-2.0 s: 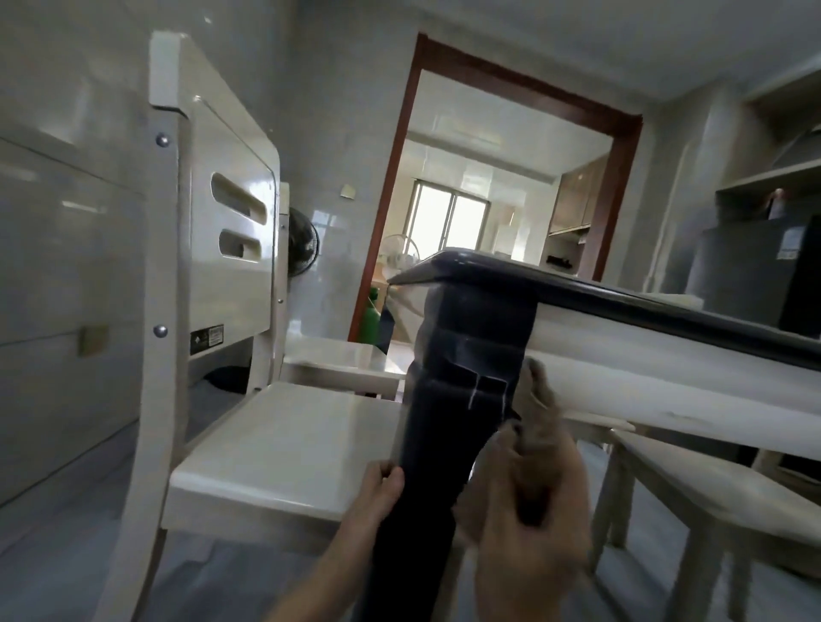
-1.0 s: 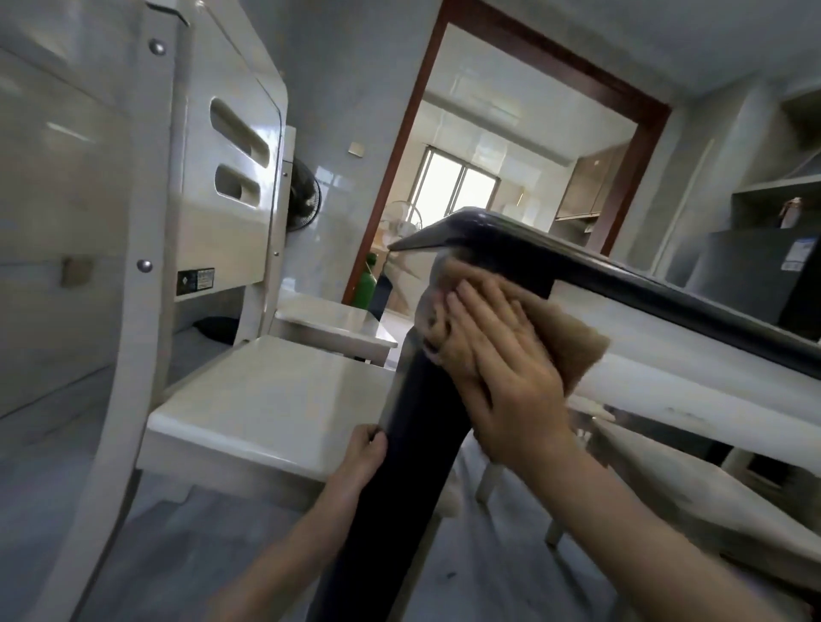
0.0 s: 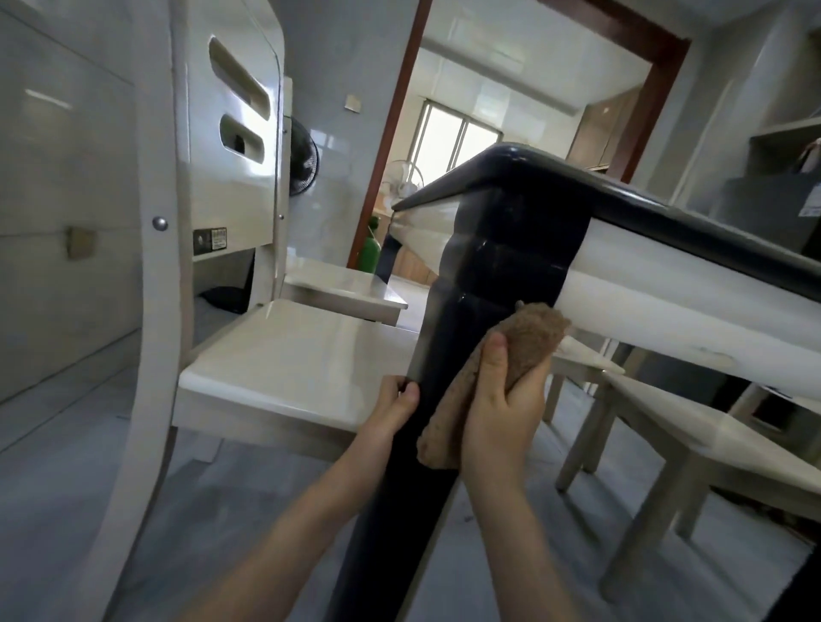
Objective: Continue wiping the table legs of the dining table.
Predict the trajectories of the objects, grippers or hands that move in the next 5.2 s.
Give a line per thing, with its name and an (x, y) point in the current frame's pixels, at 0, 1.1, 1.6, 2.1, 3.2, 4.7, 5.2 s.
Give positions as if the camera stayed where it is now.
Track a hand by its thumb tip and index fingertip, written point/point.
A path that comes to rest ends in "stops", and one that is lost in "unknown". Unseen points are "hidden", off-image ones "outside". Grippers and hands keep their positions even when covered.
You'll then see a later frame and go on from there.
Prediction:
brown cleaning cloth: (494, 372) outside (427, 486) (472, 414) outside hidden hidden
left hand: (392, 384)/(405, 396) (415, 382)/(437, 388) (421, 390)/(431, 400) (400, 387)/(418, 397) (411, 394)/(426, 400) unknown
right hand: (494, 334)/(522, 318) outside (437, 428)/(467, 390) (494, 361)/(514, 344) outside unknown

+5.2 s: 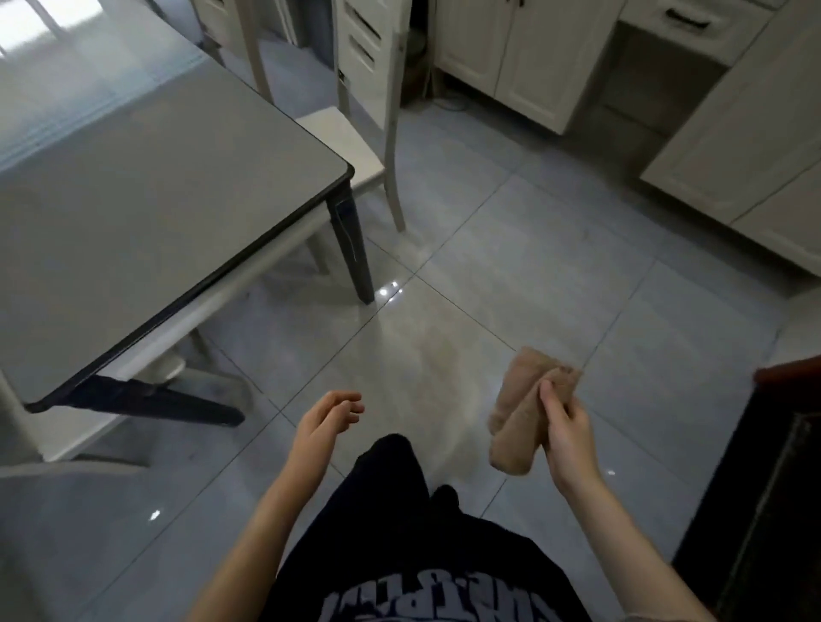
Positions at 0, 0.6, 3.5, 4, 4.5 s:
brown cleaning cloth: (526, 408) (488, 207) (355, 206) (361, 230) (364, 247)
left hand: (349, 403)/(364, 402) (342, 227)/(355, 225) (333, 228)/(318, 213) (345, 235)/(340, 224) (340, 233)/(337, 221)
right hand: (543, 381)/(531, 380) (491, 179)/(487, 192) (333, 214)/(337, 191) unknown

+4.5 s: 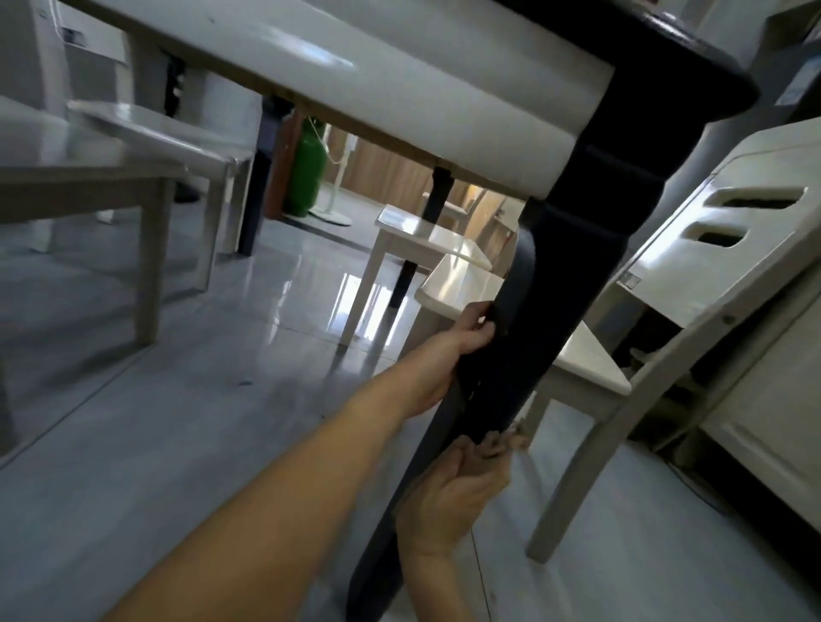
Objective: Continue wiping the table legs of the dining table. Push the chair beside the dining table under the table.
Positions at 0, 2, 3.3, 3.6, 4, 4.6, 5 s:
brown cleaning cloth: (490, 451) (460, 502) (409, 569) outside (440, 547) hidden hidden
left hand: (491, 331)/(506, 314) (499, 326)/(515, 310) (492, 329)/(514, 323) (487, 327)/(506, 325) (488, 369)/(484, 350) unknown
right hand: (467, 437)/(514, 432) (492, 410)/(500, 397) (412, 533)/(458, 500) (382, 587)/(415, 558) (489, 475)/(465, 482) unknown

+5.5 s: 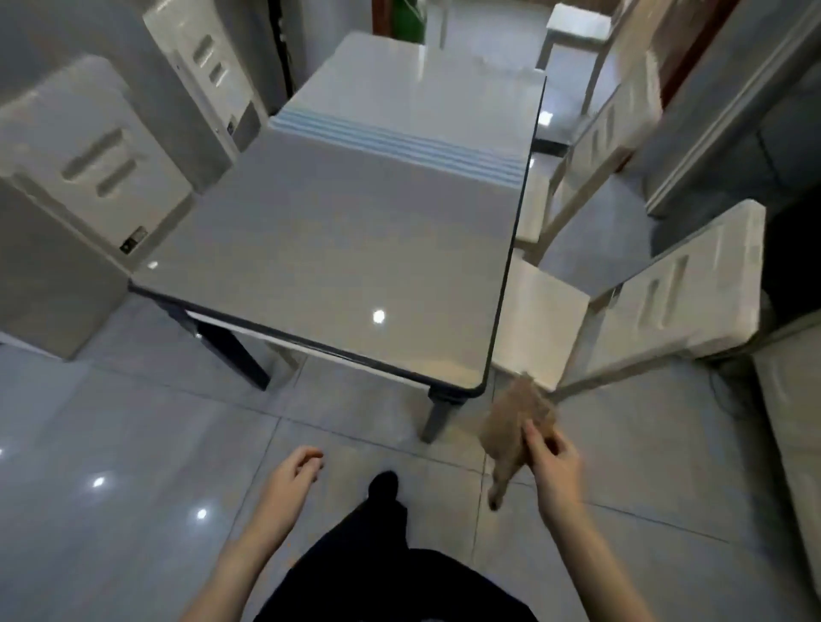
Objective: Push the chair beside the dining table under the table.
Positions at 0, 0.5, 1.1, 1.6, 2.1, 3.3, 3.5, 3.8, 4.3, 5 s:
brown cleaning cloth: (513, 430) (466, 311) (448, 347) stops
white wooden dining chair: (590, 327) (590, 327) (590, 327) (590, 327) (590, 327) (590, 327) (590, 327) (563, 316) (579, 328) (546, 312)
left hand: (317, 462)/(329, 460) (332, 372)/(342, 372) (377, 349)/(388, 356) (545, 451)/(557, 464) (645, 425)/(653, 437) outside outside/(810, 262) (733, 274)/(715, 305) (759, 276)/(760, 314) (680, 260)/(698, 282)
right hand: (524, 422)/(517, 417) (459, 316)/(460, 319) (531, 374)/(521, 374) outside outside outside outside (756, 219)/(734, 221) (736, 216)/(743, 220) (666, 195)/(675, 201)

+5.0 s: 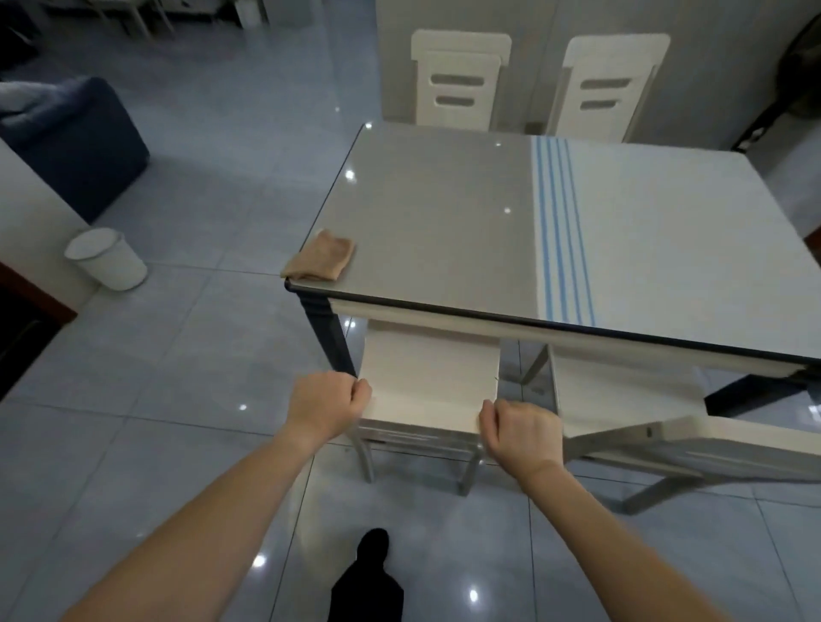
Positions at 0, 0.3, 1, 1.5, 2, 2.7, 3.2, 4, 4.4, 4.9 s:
white wooden dining chair: (426, 417) (427, 379) (430, 345) (427, 334) (420, 341) stops
white wooden dining chair: (667, 436) (667, 436) (667, 436) (667, 436) (667, 436) (667, 436) (667, 436) (682, 450) (677, 433) (666, 373)
left hand: (361, 380)/(339, 409) (371, 324)/(354, 348) (376, 272)/(360, 292) (387, 273)/(392, 276) (380, 509)/(388, 523) (486, 529)/(495, 546) (610, 461)/(626, 472) (795, 408)/(749, 443) (754, 376)/(732, 401) (723, 301)/(724, 318)
right hand: (493, 402)/(506, 438) (489, 338)/(499, 370) (481, 287)/(493, 316) (497, 307)/(497, 297) outside outside outside outside outside outside

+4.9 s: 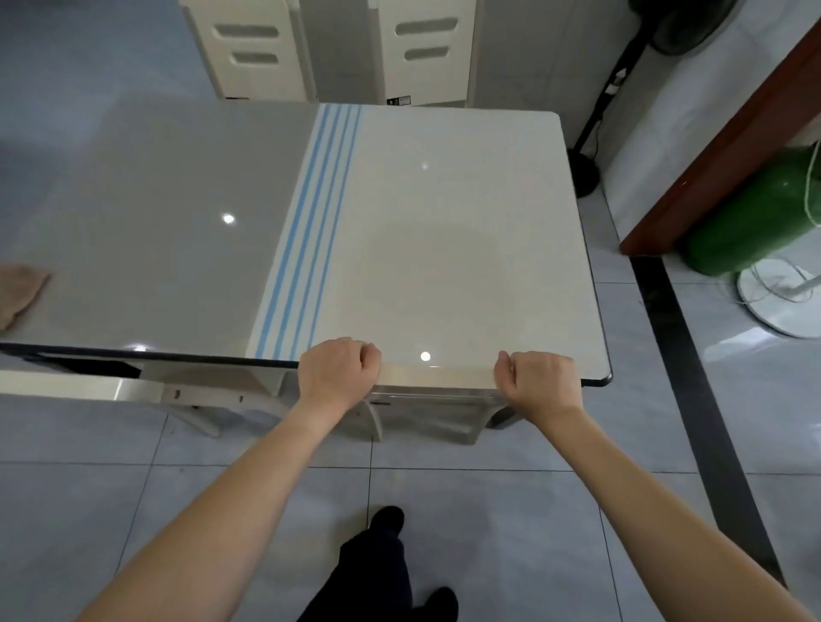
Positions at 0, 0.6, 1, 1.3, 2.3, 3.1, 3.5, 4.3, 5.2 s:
white wooden dining chair: (436, 387) (443, 397) (442, 403) (434, 401) (412, 395) (412, 395) hidden hidden hidden
left hand: (364, 352)/(349, 379) (365, 352)/(354, 377) (365, 370)/(349, 400) (360, 373)/(347, 405) (489, 553)/(502, 576) (692, 406)/(703, 419) (734, 343)/(748, 352) (655, 213)/(667, 217) (604, 100)/(611, 104)
right hand: (505, 357)/(528, 391) (505, 359)/(523, 393) (507, 366)/(529, 404) (504, 375)/(527, 415) outside outside outside (800, 201)/(791, 205) (689, 63)/(685, 67)

